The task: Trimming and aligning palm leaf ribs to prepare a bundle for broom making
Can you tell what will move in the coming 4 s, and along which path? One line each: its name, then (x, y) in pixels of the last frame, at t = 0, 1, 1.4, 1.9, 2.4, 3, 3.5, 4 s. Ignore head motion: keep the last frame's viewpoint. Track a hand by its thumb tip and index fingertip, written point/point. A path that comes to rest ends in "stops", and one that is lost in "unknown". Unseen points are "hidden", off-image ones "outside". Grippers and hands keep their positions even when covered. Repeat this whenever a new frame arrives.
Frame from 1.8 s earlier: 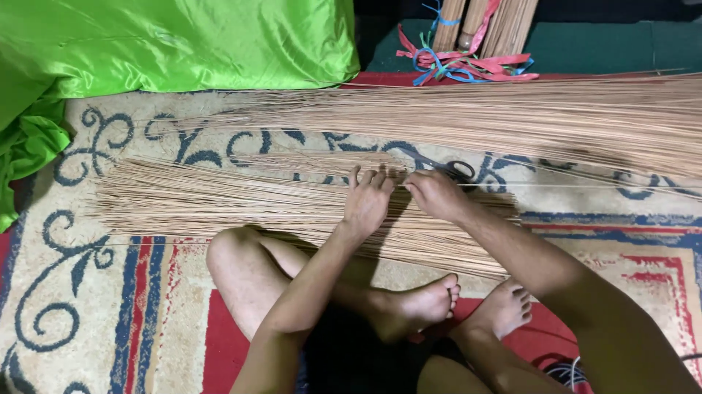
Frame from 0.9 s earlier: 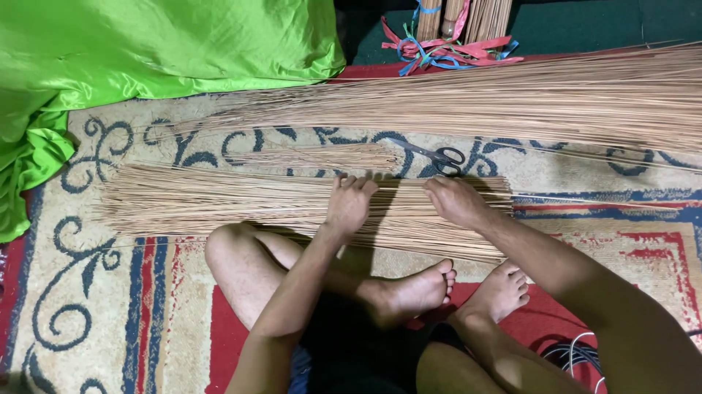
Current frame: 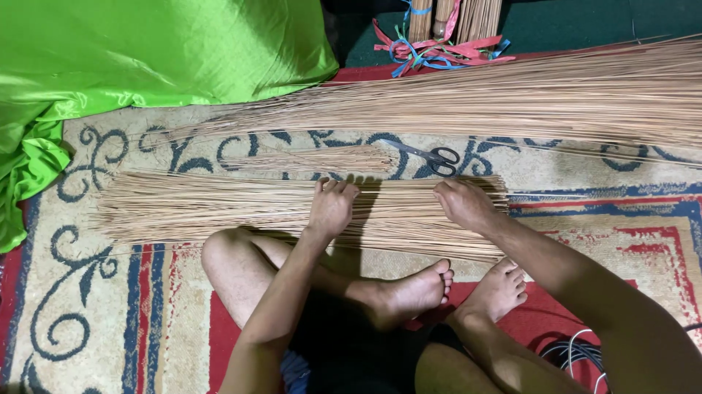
few long palm leaf ribs: (356, 187) (300, 204) (308, 205) (309, 202) (309, 202) (311, 195) stops
left hand: (353, 195)/(353, 195) (395, 207)/(394, 208) (403, 199)/(404, 199) (406, 199)/(407, 200) (405, 199)/(406, 199) (398, 189)/(400, 188) stops
right hand: (438, 197)/(438, 195) (435, 208)/(432, 206) (498, 200)/(494, 196) (497, 201)/(496, 194) (499, 204)/(498, 196) (502, 183)/(506, 173) (506, 169)/(517, 159) (507, 169)/(520, 157)

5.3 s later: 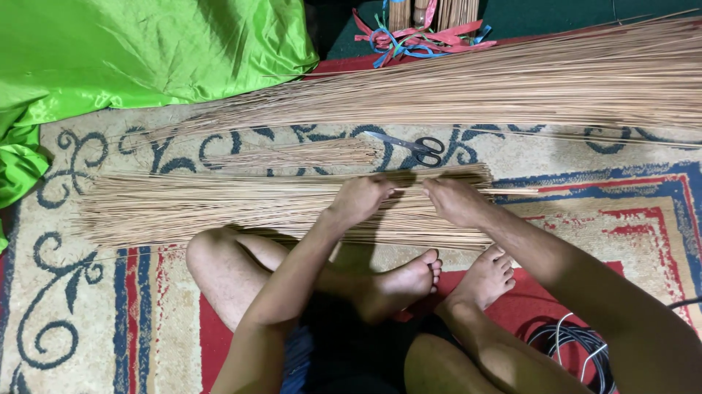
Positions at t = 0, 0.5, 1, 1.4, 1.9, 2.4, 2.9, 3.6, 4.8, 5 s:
few long palm leaf ribs: (324, 189) (350, 188) (380, 186) (428, 187) (443, 196) (467, 197) (493, 195) (484, 213) (426, 190) (418, 188)
left hand: (386, 197)/(387, 196) (384, 199)/(388, 194) (364, 196)/(370, 187) (365, 194)/(370, 188) (381, 200)/(389, 195) (377, 201)/(381, 197) (357, 191)/(360, 189) (358, 198)/(364, 199) (349, 172)/(352, 159) (348, 169)/(352, 157)
right hand: (431, 200)/(421, 194) (413, 198)/(406, 196) (433, 197)/(428, 196) (440, 196)/(432, 194) (413, 200)/(411, 199) (418, 200)/(414, 201) (448, 195)/(444, 197) (377, 203)/(378, 209) (428, 158)/(435, 146) (430, 162)/(432, 149)

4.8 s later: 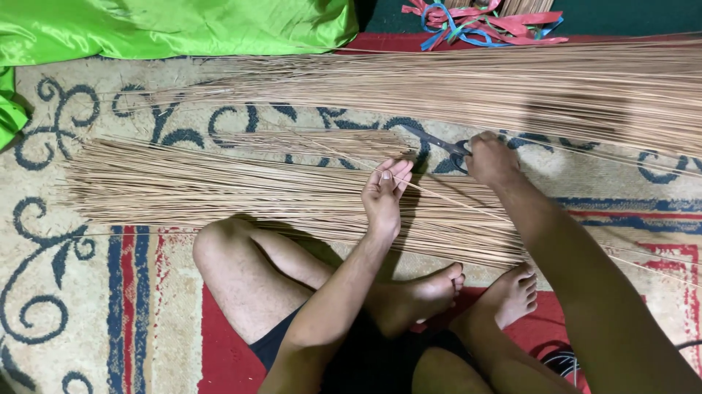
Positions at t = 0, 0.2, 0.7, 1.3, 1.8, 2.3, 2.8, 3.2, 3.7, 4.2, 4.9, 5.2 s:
black-handled scissors: (449, 148) (446, 147) (462, 128) (409, 151) (408, 151) (405, 156) (407, 164) (402, 143) (457, 146) stops
few long palm leaf ribs: (472, 207) (462, 203) (457, 205) (452, 207) (454, 209) (455, 212) (452, 213) (481, 224) (494, 229) (516, 230) (538, 235) (509, 220)
left hand: (385, 174)/(390, 160) (384, 171)/(390, 157) (386, 172)/(393, 158) (386, 168)/(394, 155) (388, 168)/(396, 156) (386, 172)/(394, 160) (387, 179)/(394, 168) (389, 179)/(396, 167) (375, 180)/(381, 169) (342, 163)/(347, 152) (405, 214)/(407, 203) (365, 201)/(365, 200)
right hand: (466, 161)/(474, 148) (468, 166)/(472, 151) (471, 158)/(489, 140) (430, 166)/(444, 154) (421, 170)/(443, 149) (418, 172)/(439, 150) (422, 174)/(431, 157) (423, 159)/(431, 146) (481, 156)/(481, 148) (425, 200)/(425, 213) (431, 212)/(419, 213) (468, 219)/(463, 218)

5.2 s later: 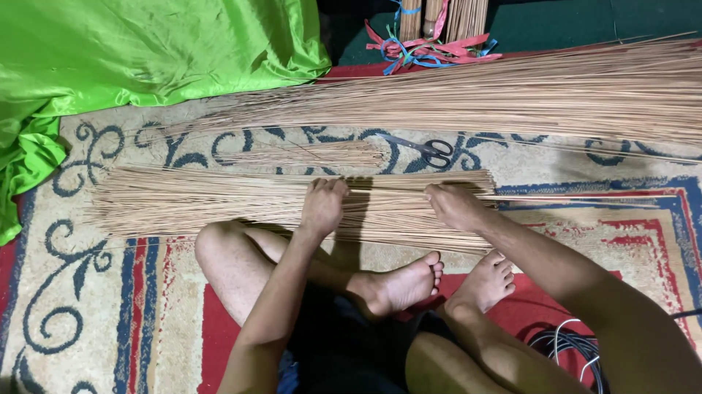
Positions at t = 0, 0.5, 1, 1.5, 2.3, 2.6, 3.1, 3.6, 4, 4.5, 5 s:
few long palm leaf ribs: (466, 198) (460, 204) (414, 195) (364, 189) (324, 203) (320, 209) (319, 208) hidden hidden hidden hidden
left hand: (342, 194)/(343, 194) (387, 209)/(385, 203) (373, 204)/(375, 201) (352, 198)/(348, 200) (351, 209)/(354, 208) (362, 212)/(362, 208) (363, 214)/(362, 204) (341, 233)/(341, 185) (328, 224)/(330, 172) (342, 215)/(333, 176) (306, 160)/(313, 157)
right hand: (432, 201)/(429, 202) (410, 208)/(406, 208) (429, 203)/(426, 205) (447, 201)/(445, 200) (444, 203)/(438, 201) (448, 204)/(448, 202) (449, 204)/(450, 201) (434, 227)/(439, 192) (433, 238)/(440, 196) (424, 222)/(438, 181) (386, 191)/(390, 158)

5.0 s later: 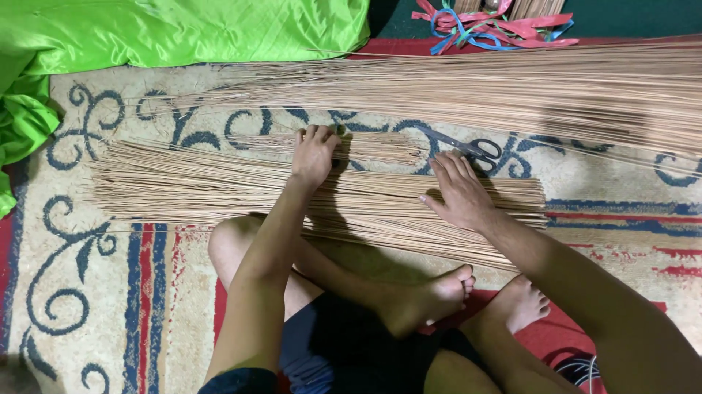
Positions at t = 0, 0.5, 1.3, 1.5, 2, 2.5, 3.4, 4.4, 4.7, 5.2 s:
few long palm leaf ribs: hidden hidden (431, 114) (426, 113) (420, 111) (453, 131) (428, 192) (351, 194) (334, 198) (325, 200)
left hand: (329, 150)/(338, 147) (344, 148)/(341, 146) (349, 139)/(359, 130) (348, 134)/(355, 122) (349, 130)/(354, 122) (381, 144)/(386, 123) (424, 200)/(427, 197) (404, 202)/(402, 205) (410, 207)/(406, 205) (425, 213)/(429, 214)
right hand: (421, 199)/(430, 160) (406, 180)/(414, 148) (412, 122)/(412, 112) (405, 122)/(407, 113) (405, 115)/(408, 112) (417, 137)/(416, 131) (455, 202)/(451, 198) (483, 209)/(478, 205) (483, 215)/(478, 211) (520, 216)/(516, 213)

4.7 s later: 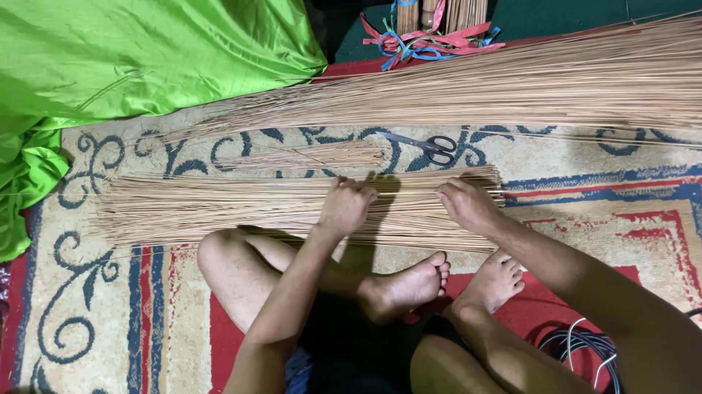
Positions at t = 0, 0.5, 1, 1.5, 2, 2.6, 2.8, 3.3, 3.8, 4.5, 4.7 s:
few long palm leaf ribs: (307, 198) (301, 203) (308, 201) (308, 202) (307, 200) (309, 198) (308, 198) (308, 198) (333, 197) (343, 190) (358, 190)
left hand: (375, 198)/(372, 197) (392, 204)/(396, 205) (409, 196)/(409, 197) (408, 199)/(410, 198) (406, 192)/(406, 192) (402, 180)/(404, 181) (402, 181)/(403, 182) (404, 180)/(403, 185) (417, 192)/(416, 197) (390, 194)/(389, 198) (401, 198)/(402, 202)
right hand: (441, 198)/(438, 196) (479, 197)/(477, 195) (495, 195)/(492, 191) (490, 198)/(488, 193) (496, 198)/(492, 191) (497, 160)/(508, 149) (500, 158)/(511, 147) (502, 157)/(513, 147) (438, 194)/(432, 186) (450, 198)/(439, 194) (430, 201)/(420, 198)

